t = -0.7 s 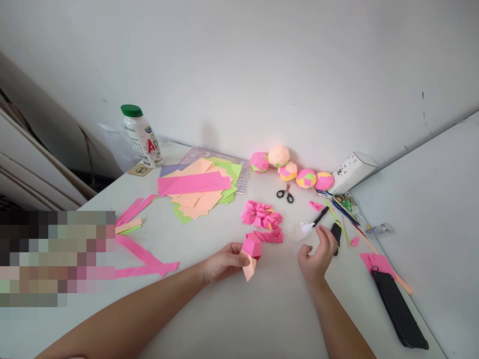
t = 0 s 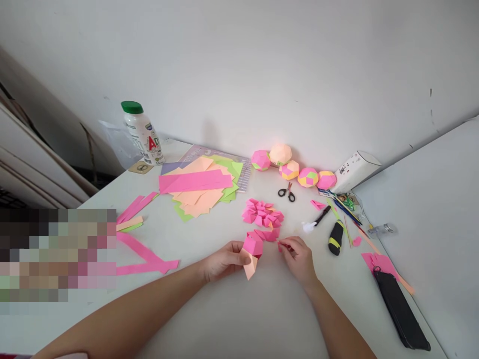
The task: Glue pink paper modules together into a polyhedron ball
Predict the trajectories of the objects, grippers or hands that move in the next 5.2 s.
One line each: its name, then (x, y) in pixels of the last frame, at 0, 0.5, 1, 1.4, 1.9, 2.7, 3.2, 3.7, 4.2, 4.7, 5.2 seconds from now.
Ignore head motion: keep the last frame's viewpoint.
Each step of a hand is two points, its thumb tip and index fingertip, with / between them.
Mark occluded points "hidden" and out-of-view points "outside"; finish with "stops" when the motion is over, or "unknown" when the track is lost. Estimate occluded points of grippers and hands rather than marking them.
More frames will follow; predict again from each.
small translucent glue bottle: (305, 228) (305, 228) (305, 228) (305, 228) (305, 228) (298, 233) (297, 250) (293, 258) stops
folded pink paper module: (284, 245) (269, 261) (265, 257) stops
left hand: (251, 262)/(251, 266) (253, 254)/(257, 256) (254, 254)/(256, 255) (253, 254)/(256, 254) (253, 254)/(253, 258) (253, 255)/(261, 254) (252, 255)/(258, 253) (253, 253)/(260, 252) (253, 253)/(258, 253) stops
right hand: (282, 244)/(278, 245) (268, 260)/(263, 261) (270, 259)/(263, 261) (270, 259)/(261, 262) (268, 258)/(266, 256) (291, 236)/(296, 225) (297, 252)/(299, 242) (288, 264)/(293, 251) (288, 266)/(292, 252) (288, 265)/(293, 253) (289, 262)/(293, 252)

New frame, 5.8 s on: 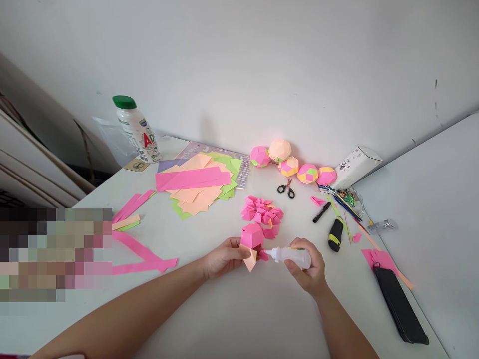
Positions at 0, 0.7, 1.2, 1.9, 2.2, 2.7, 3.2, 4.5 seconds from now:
right hand: (287, 259)/(291, 250) (287, 260)/(291, 251) (287, 260)/(291, 252) (286, 260)/(290, 253) (287, 260)/(291, 252) (287, 259)/(291, 251) (287, 258)/(291, 250) (292, 242)/(293, 241)

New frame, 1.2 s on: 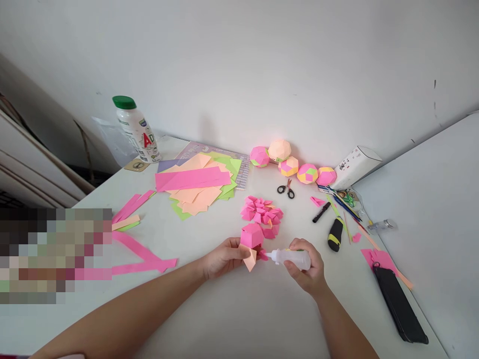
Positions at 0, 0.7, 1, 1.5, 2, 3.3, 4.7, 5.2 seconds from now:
small translucent glue bottle: (292, 258) (292, 258) (291, 256) (292, 257) (292, 256) (292, 248) (288, 246) (300, 233)
right hand: (287, 260)/(291, 252) (286, 260)/(290, 253) (287, 260)/(291, 252) (287, 259)/(291, 251) (287, 258)/(291, 250) (292, 242)/(293, 241) (295, 234)/(290, 241) (290, 236)/(295, 227)

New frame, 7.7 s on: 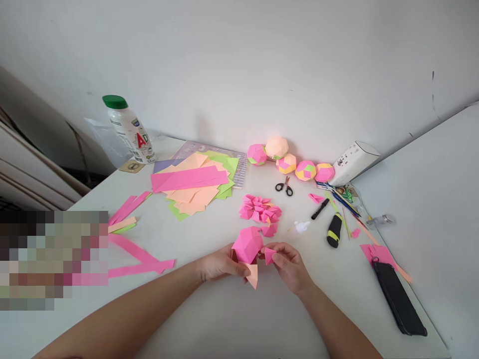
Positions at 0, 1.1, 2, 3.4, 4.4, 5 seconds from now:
partly assembled pink and peach paper ball: (248, 251) (250, 239) (246, 220) (255, 245) (261, 242) (259, 252)
folded pink paper module: (268, 254) (270, 253) (273, 251) (289, 246) (281, 251) (282, 254)
left hand: (252, 277)/(258, 267) (250, 252)/(250, 262) (238, 212)/(237, 207) (250, 248)/(247, 244) (258, 235)/(254, 248) (259, 257)/(261, 256)
right hand: (274, 254)/(273, 256) (276, 252)/(276, 255) (277, 247)/(277, 251) (293, 241)/(286, 244) (288, 250)/(284, 253) (289, 251)/(287, 258)

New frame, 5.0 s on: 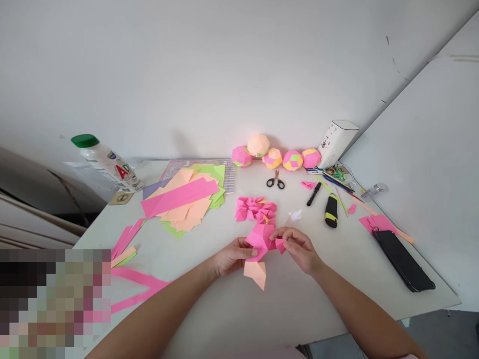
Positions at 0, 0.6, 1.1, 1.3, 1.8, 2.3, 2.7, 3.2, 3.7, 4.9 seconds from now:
folded pink paper module: (280, 245) (267, 252) (267, 255) (267, 255) (265, 255) (265, 253) (266, 253) (266, 253) (266, 254) hidden
left hand: (259, 254)/(261, 252) (257, 246)/(262, 246) (257, 247)/(265, 244) (258, 248)/(265, 245) (260, 250)/(265, 247) (263, 251)/(272, 250) (265, 252)/(273, 249) (265, 252)/(272, 249) (267, 254)/(273, 250) (256, 239)/(255, 217)
right hand: (285, 242)/(286, 248) (274, 253)/(273, 257) (271, 256)/(271, 260) (271, 257)/(271, 261) (270, 256)/(270, 259) (268, 251)/(273, 251) (268, 250)/(274, 250) (268, 250)/(273, 250) (269, 251)/(272, 250) (276, 252)/(273, 246)

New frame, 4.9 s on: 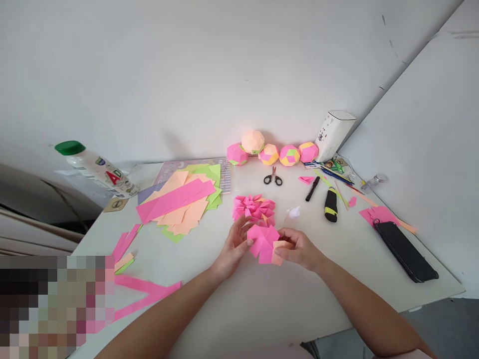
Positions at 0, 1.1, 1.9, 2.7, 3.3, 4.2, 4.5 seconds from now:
partly assembled pink and peach paper ball: (265, 244) (262, 259) stops
left hand: (254, 238)/(252, 216) (264, 251)/(262, 253) (263, 250)/(261, 254) (263, 251)/(261, 254) (264, 250)/(262, 255) (263, 249)/(261, 260) (263, 249)/(261, 260)
right hand: (275, 251)/(272, 244) (272, 250)/(278, 255) stops

